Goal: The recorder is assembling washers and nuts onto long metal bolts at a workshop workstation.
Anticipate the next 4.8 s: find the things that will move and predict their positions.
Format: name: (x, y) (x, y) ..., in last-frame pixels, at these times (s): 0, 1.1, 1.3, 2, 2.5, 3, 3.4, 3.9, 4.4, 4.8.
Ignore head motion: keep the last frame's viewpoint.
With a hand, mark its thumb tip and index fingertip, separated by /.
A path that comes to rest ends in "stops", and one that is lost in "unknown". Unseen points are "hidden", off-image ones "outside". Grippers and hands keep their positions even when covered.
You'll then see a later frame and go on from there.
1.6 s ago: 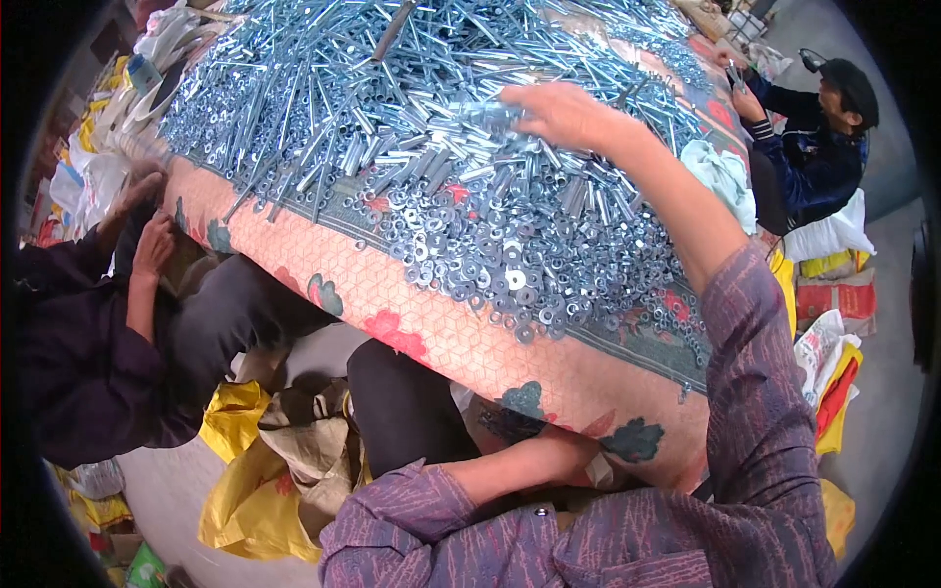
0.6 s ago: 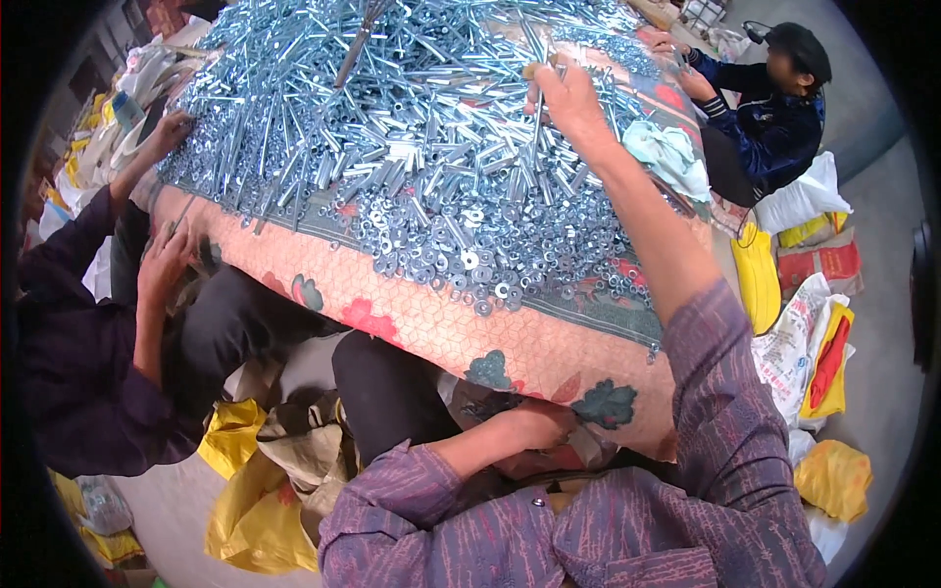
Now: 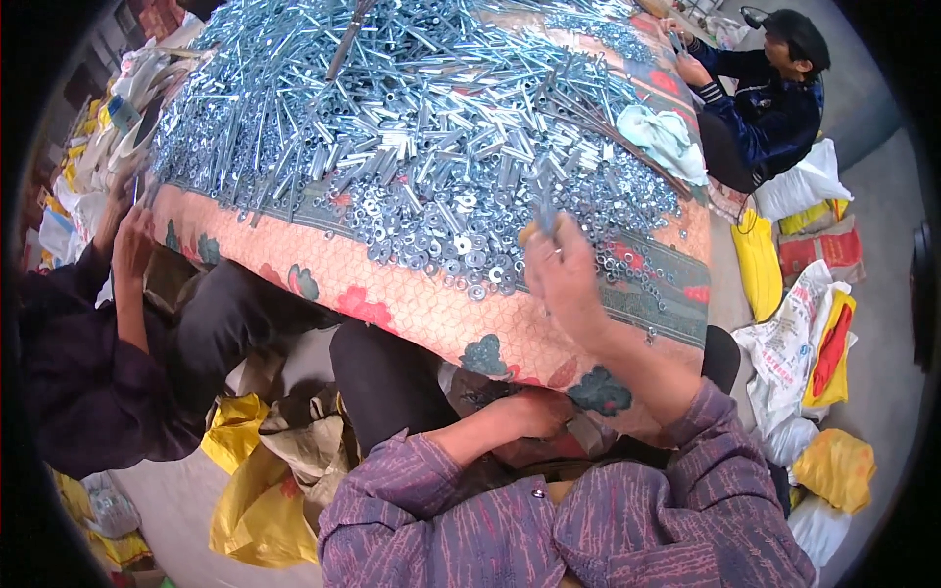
bunch of long metal bolts: (544, 198) (577, 224) (542, 250) (578, 291) (594, 282) (563, 307) (565, 280) (563, 267) (536, 270) (525, 271)
left hand: (557, 428)/(552, 422) (552, 268)/(546, 270) (507, 299)/(505, 298) (532, 299)/(528, 292) (537, 293)/(546, 279) (524, 294)/(529, 290) (563, 317)/(560, 311) (448, 206)/(424, 212) (495, 231)/(490, 251) (492, 242)/(489, 258)
right hand: (540, 220)/(535, 227) (589, 218)/(563, 212) (620, 259)/(618, 233) (600, 311)/(605, 313) (605, 312)/(607, 316) (594, 333)/(604, 336) (580, 291)/(578, 305) (573, 283)/(555, 276) (558, 300)/(543, 290) (557, 302)/(540, 293)

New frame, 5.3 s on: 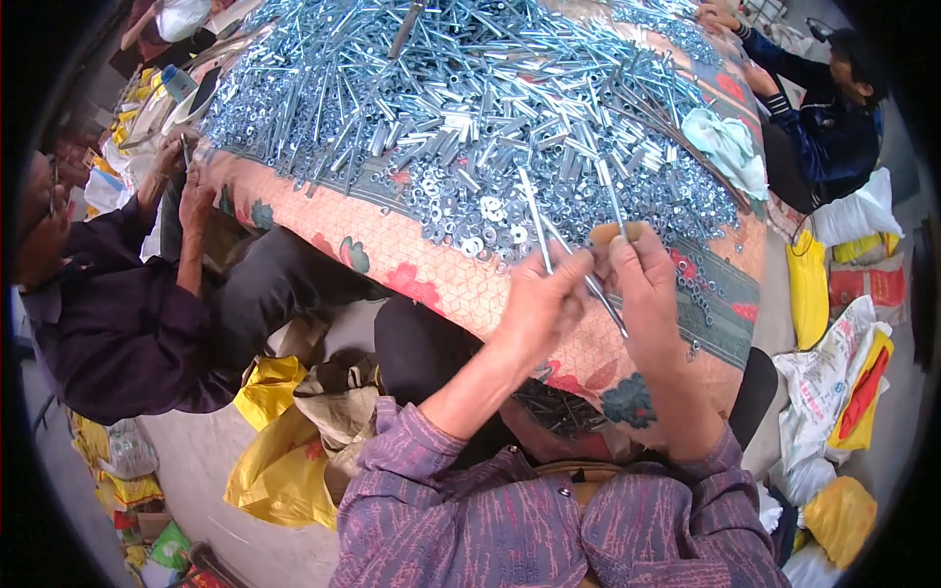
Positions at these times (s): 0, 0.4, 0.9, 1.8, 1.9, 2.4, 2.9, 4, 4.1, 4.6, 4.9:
bunch of long metal bolts: (559, 247) (461, 142) (473, 151) (507, 226) (536, 240) (515, 244) (464, 220) (482, 125) (475, 126) (520, 199) (529, 205)
left hand: (576, 252)/(576, 263) (488, 183)/(485, 192) (499, 181)/(500, 184) (529, 247)/(538, 246) (552, 259)/(554, 255) (520, 240)/(534, 248) (486, 235)/(493, 249) (492, 153)/(476, 152) (498, 154)/(491, 162) (539, 218)/(543, 231) (553, 230)/(561, 241)
right hand: (614, 242)/(598, 243) (631, 244)/(610, 247) (619, 263)/(605, 254) (572, 321)/(572, 275) (568, 302)/(565, 242) (553, 131)/(540, 107) (495, 109)/(484, 106) (605, 142)/(589, 117) (592, 218)/(573, 186) (591, 274)/(580, 246) (596, 270)/(590, 258)

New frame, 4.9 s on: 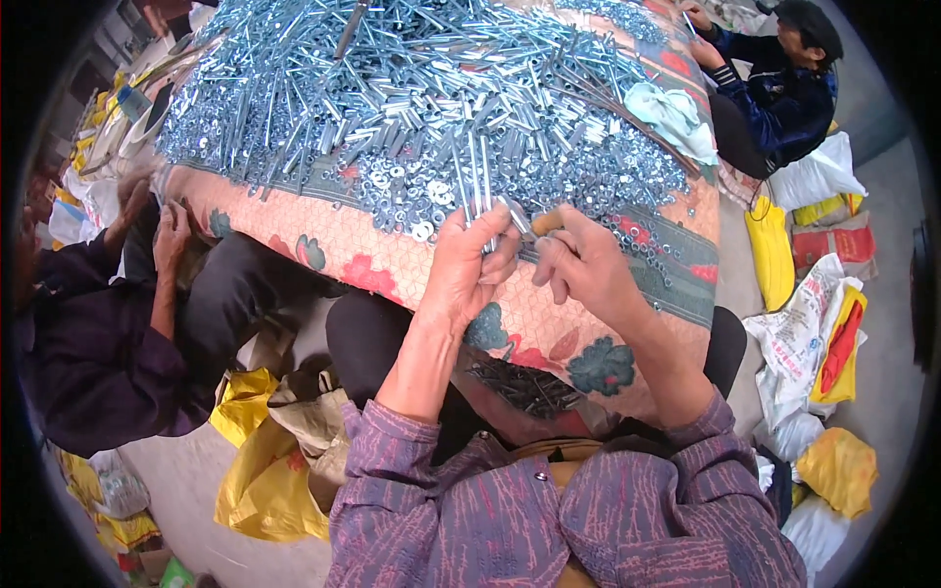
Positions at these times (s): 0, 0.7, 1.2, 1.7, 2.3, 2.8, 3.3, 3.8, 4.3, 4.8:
bunch of long metal bolts: (475, 184) (497, 203) (465, 209) (490, 213) (498, 215) (498, 217) (506, 222) (512, 226) (554, 293) (578, 320)
flat metal washer: hidden hidden hidden hidden (609, 271) (599, 267) (593, 271) (587, 274) (610, 278) (635, 281)
left hand: (500, 206)/(509, 216) (515, 216)/(518, 229) (484, 217)/(499, 210) (513, 239)/(521, 228) (517, 246)/(529, 242) (515, 249)/(529, 245) (518, 254)/(530, 251) (523, 259)/(535, 259) (567, 326)/(571, 321) (581, 356)/(584, 347)
right hand: (546, 240)/(539, 230) (541, 190)/(536, 180) (577, 256)/(571, 239) (584, 263)/(583, 252) (614, 269)/(615, 259) (605, 265)/(609, 258) (611, 262)/(614, 256) (594, 265)/(599, 257) (624, 258)/(619, 250) (638, 275)/(630, 271)

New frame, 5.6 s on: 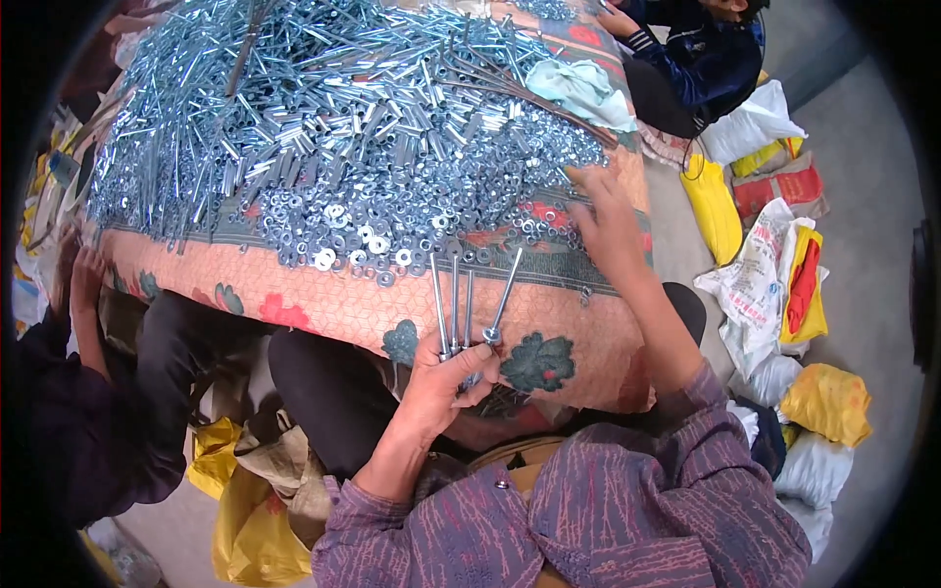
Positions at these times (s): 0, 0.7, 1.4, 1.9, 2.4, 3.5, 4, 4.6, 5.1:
bunch of long metal bolts: (468, 309) (484, 307) (472, 310) (488, 352) (505, 369) (524, 415) (534, 422) (525, 390) (516, 390)
flat metal washer: (491, 337) (500, 331) (511, 354) (517, 369) hidden (540, 439) hidden hidden hidden
small metal nut: hidden hidden hidden (542, 288) hidden (604, 392) (609, 404) (569, 389) (571, 400)
left hand: (486, 347)/(491, 339) (493, 344)/(495, 334) (497, 335)/(496, 317) (514, 381)/(513, 370) (529, 403)/(526, 391) (527, 442)/(528, 429) (540, 452)/(544, 439) (537, 427)/(539, 412) (526, 413)/(532, 409)
right hand: (573, 208)/(569, 179) (565, 180)/(567, 176) (560, 183)/(560, 174) (558, 285)/(552, 279) (598, 326)/(592, 317) (614, 387)/(613, 377) (611, 399)/(610, 390) (564, 390)/(559, 380) (575, 396)/(566, 384)

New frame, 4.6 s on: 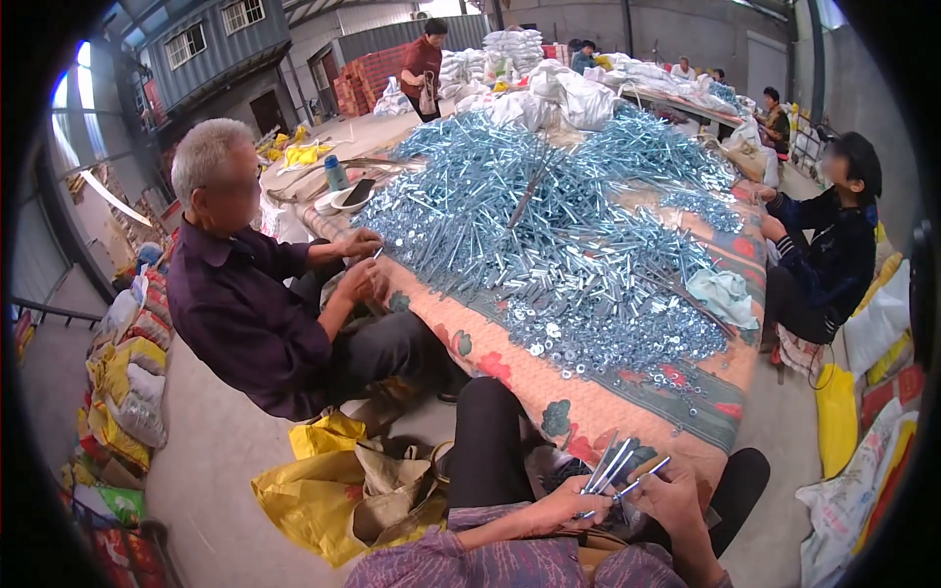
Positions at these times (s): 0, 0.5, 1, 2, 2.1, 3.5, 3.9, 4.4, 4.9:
bunch of long metal bolts: (613, 470) (608, 463) (604, 465) (600, 452) (600, 454) (600, 452) (591, 446) (601, 453) (606, 451)
small metal nut: (641, 481) (639, 478) (636, 475) (636, 466) (637, 467) (637, 467) (628, 467) (636, 469) (637, 468)
left hand: (608, 499)/(614, 494) (606, 485)/(611, 492) (607, 489)/(604, 493) (607, 480)/(602, 483) (608, 480)/(603, 484) (605, 480)/(603, 484) (599, 474)/(595, 479) (606, 479)/(603, 483) (613, 475)/(610, 480)
right hand: (638, 480)/(638, 472) (642, 474)/(640, 467) (632, 475)/(633, 464) (642, 466)/(645, 454) (642, 465)/(646, 454) (652, 453)/(652, 435) (655, 458)/(649, 448) (657, 454)/(647, 441) (670, 443)/(658, 430)

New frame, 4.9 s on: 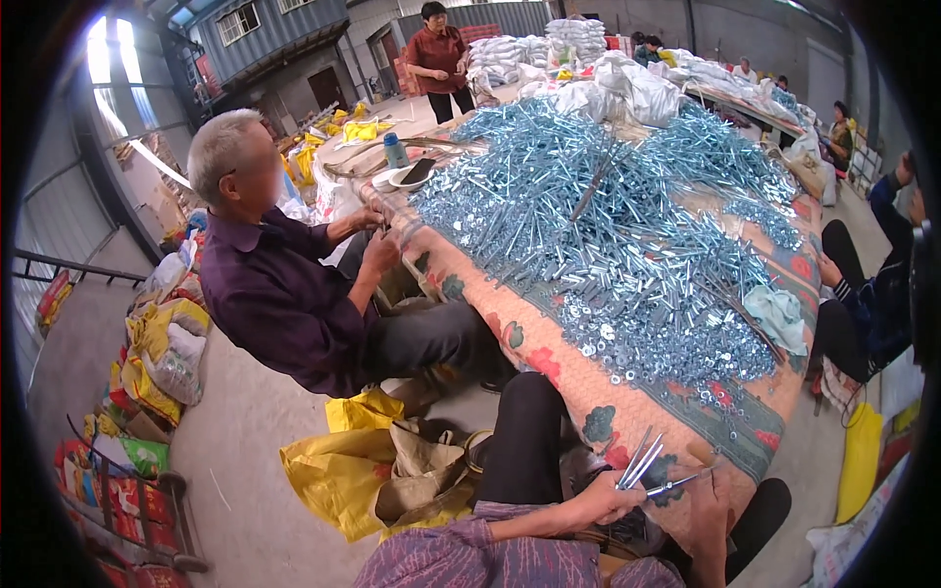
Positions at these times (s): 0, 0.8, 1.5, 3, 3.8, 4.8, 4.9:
bunch of long metal bolts: (641, 465) (633, 472) (613, 439) (629, 454) stops
left hand: (643, 491)/(639, 495) (630, 487)/(633, 469) (623, 443)/(634, 444) (628, 471)/(638, 476) (626, 479)/(634, 483) stops
right hand: (704, 466)/(695, 450) (654, 476)/(648, 479) (620, 498)/(648, 469) (697, 402)/(701, 395) (690, 396)/(695, 389) (672, 437)/(670, 432) (673, 440)/(672, 436)

